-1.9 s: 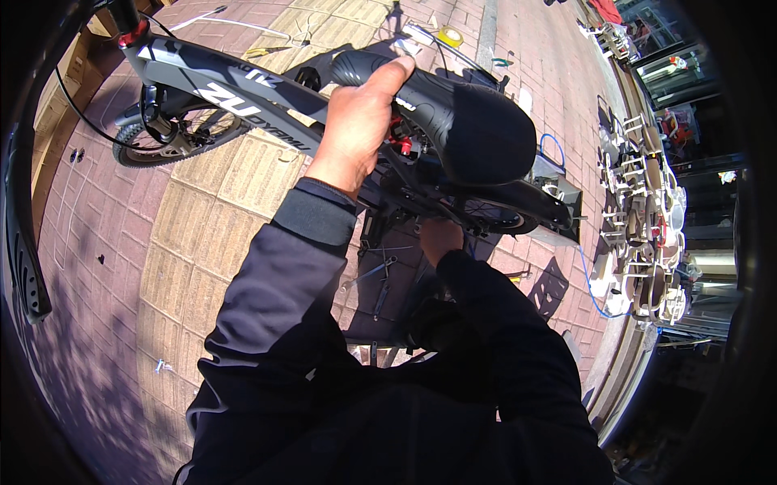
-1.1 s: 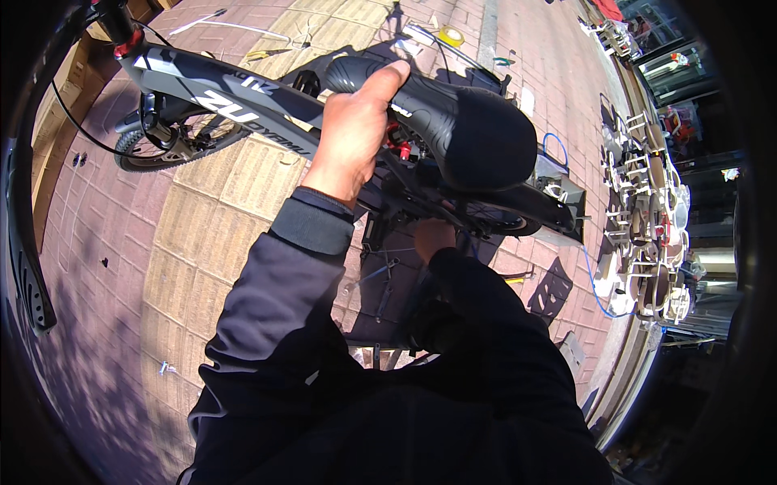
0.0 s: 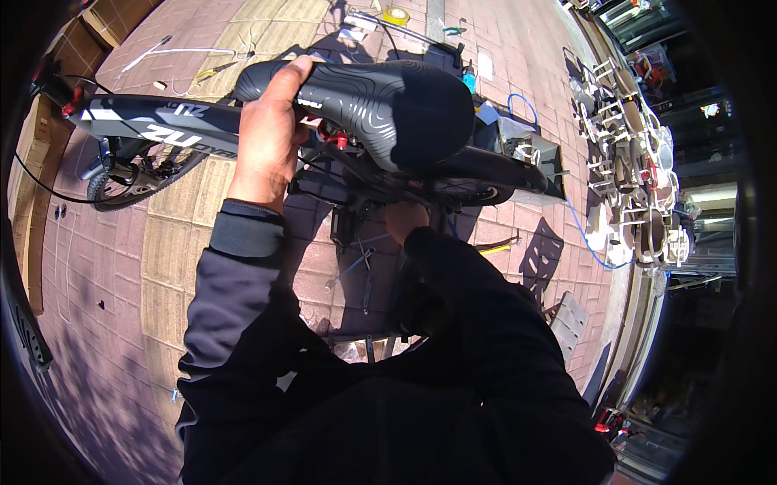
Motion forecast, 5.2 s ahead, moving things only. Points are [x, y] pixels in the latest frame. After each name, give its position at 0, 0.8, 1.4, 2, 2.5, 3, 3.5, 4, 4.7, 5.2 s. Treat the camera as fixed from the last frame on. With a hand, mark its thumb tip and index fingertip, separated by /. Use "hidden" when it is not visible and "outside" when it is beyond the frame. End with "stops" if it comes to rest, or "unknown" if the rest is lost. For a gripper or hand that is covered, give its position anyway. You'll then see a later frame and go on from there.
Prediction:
black and grey bicycle: [303, 139] [299, 141] [301, 143] [297, 143] [297, 145] [300, 145] [327, 142] [292, 142] [284, 139] [324, 159]
left hand: [302, 62]/[310, 72] [292, 54]/[301, 69] [290, 55]/[300, 69] [296, 59]/[312, 77] [299, 61]/[309, 83] [300, 63]/[314, 83] [339, 79]/[269, 40] [437, 83]/[375, 94] [427, 74]/[367, 85] [415, 61]/[350, 65]
right hand: [391, 215]/[393, 215] [426, 224]/[431, 225] [425, 223]/[428, 225] [429, 219]/[431, 219] [424, 213]/[419, 210] [426, 210]/[419, 208] [404, 207]/[395, 206] [392, 211]/[392, 209] [396, 206]/[393, 208] [410, 208]/[404, 210]

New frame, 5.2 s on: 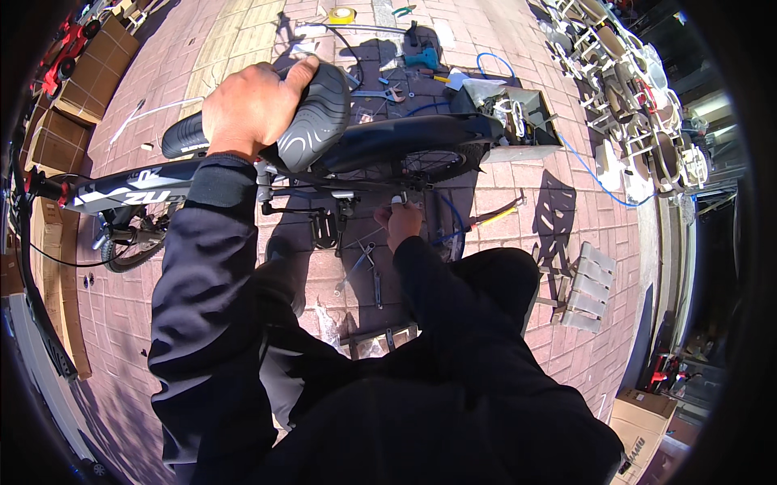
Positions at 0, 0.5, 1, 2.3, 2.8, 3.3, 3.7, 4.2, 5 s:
left hand: [311, 63]/[268, 88] [305, 61]/[266, 87] [301, 64]/[264, 87] [303, 66]/[266, 90] [307, 62]/[269, 85] [305, 63]/[269, 87] [305, 64]/[268, 87] [303, 71]/[268, 91] [293, 69]/[265, 83]

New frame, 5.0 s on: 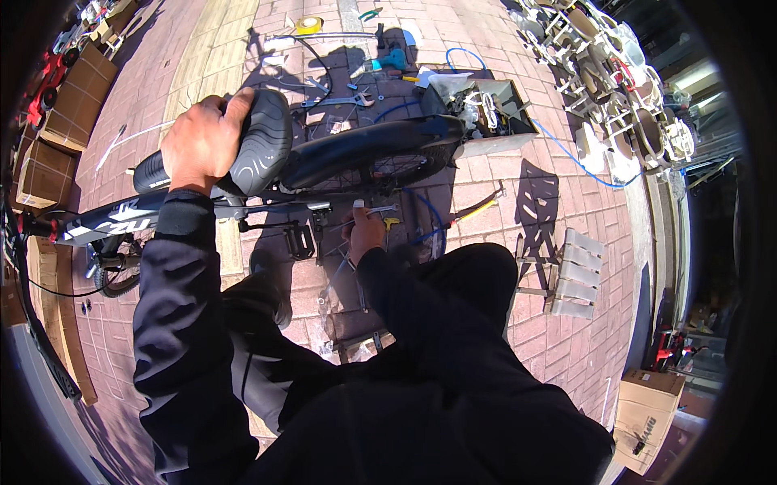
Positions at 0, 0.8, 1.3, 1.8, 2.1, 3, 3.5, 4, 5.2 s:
black and grey bicycle: [231, 206] [229, 207] [235, 202] [236, 203] [236, 203] [237, 201] [242, 201] [236, 201] [245, 223]
left hand: [243, 92]/[224, 108] [246, 97]/[226, 106] [251, 92]/[229, 113] [251, 92]/[229, 114] [254, 90]/[229, 111] [252, 93]/[229, 115] [256, 92]/[230, 114] [250, 90]/[228, 113] [253, 135]/[226, 149]
right hand: [357, 203]/[350, 211] [365, 211]/[363, 216] [400, 197]/[404, 191] [401, 183]/[397, 181] [401, 185]/[395, 182] [397, 180]/[399, 197] [398, 182]/[402, 194] [420, 195]/[415, 203] [350, 209]/[342, 198]

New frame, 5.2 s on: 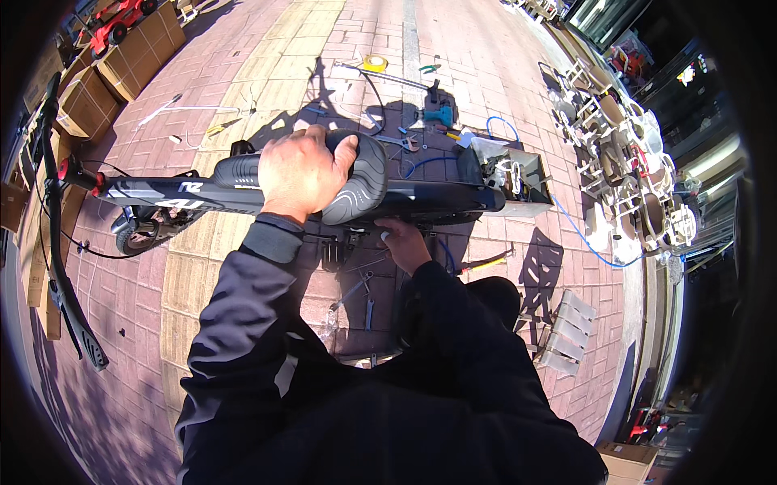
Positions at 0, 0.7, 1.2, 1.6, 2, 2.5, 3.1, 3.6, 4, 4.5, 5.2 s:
black and grey bicycle: [318, 209] [233, 245] [215, 252] [269, 185] [265, 188] [281, 186] [284, 194] [278, 196] [274, 190] [262, 190] [267, 188]
yellow T-handle hex key: [410, 260] [410, 260] [410, 260] [410, 260] [410, 260] [410, 260] hidden hidden hidden hidden [316, 227]
left hand: [353, 140]/[319, 144] [115, 323]/[78, 325] [88, 331]/[95, 358] [113, 331]/[91, 324] [239, 171]/[247, 170] [244, 156]/[251, 151] [227, 156]/[239, 156] [222, 164]/[236, 161] [233, 163]/[243, 159] [244, 166]/[253, 163] [293, 195]/[295, 212]
right hand: [387, 233]/[381, 222] [346, 245]/[344, 218] [373, 193]/[368, 184] [388, 149]/[382, 155] [391, 216]/[389, 221] [386, 293]/[392, 297] [375, 309]/[381, 310] [369, 310]/[375, 308] [398, 283]/[403, 277] [400, 287]/[404, 288] [329, 265]/[324, 257]

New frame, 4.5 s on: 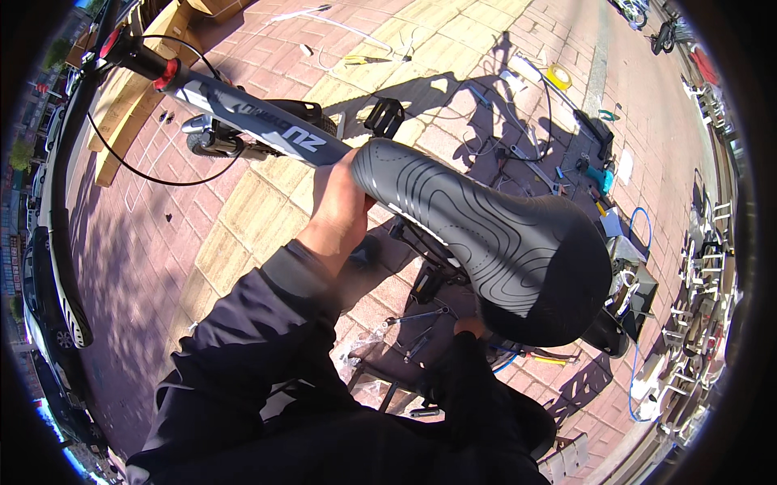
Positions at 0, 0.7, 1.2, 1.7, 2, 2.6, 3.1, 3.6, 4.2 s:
black and grey bicycle: [382, 194] [390, 194] [349, 221] [389, 177] [397, 181] [410, 200] [406, 181] [411, 186] [405, 181]
yellow T-handle hex key: hidden [422, 266] [274, 234] [158, 242] [78, 248] hidden [56, 107] [67, 48] [88, 28]
left hand: [370, 150]/[385, 150] [420, 227]/[411, 239] [251, 196]/[270, 192] [141, 135]/[150, 124] [142, 124]/[150, 114] unknown
right hand: [461, 318]/[465, 320] [413, 319]/[413, 306] [431, 269]/[442, 239] [491, 208]/[521, 148] [492, 211]/[524, 154] [510, 235]/[547, 188] [514, 228]/[554, 183] [513, 230]/[553, 187] [516, 231]/[554, 190]

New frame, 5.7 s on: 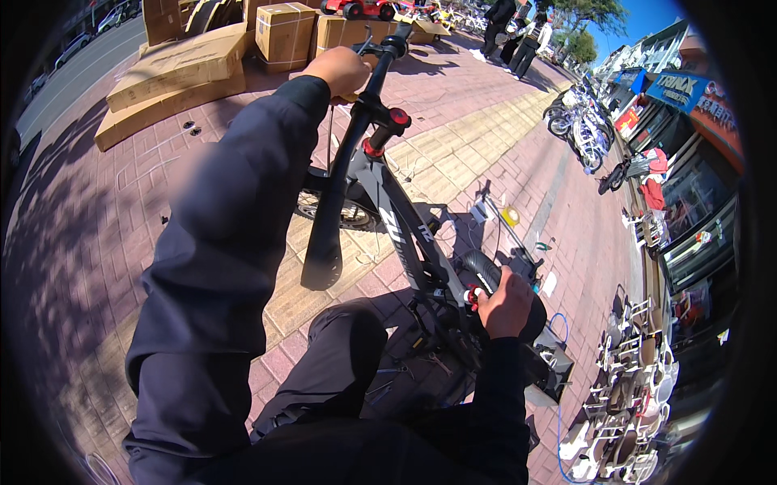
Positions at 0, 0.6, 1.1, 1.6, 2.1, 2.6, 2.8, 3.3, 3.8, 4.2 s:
yellow T-handle hex key: [362, 48] [357, 50] [361, 39] [357, 29] [344, 72] [339, 84] [344, 80] [350, 59] stops
left hand: [368, 64]/[350, 84] [357, 64]/[341, 74] [366, 51]/[353, 59] [349, 22]/[360, 47] [341, 8]/[360, 25] [322, 32]/[337, 68] [343, 78]/[354, 82] [345, 66]/[342, 65] [346, 70]/[346, 71] [341, 73]/[342, 72]

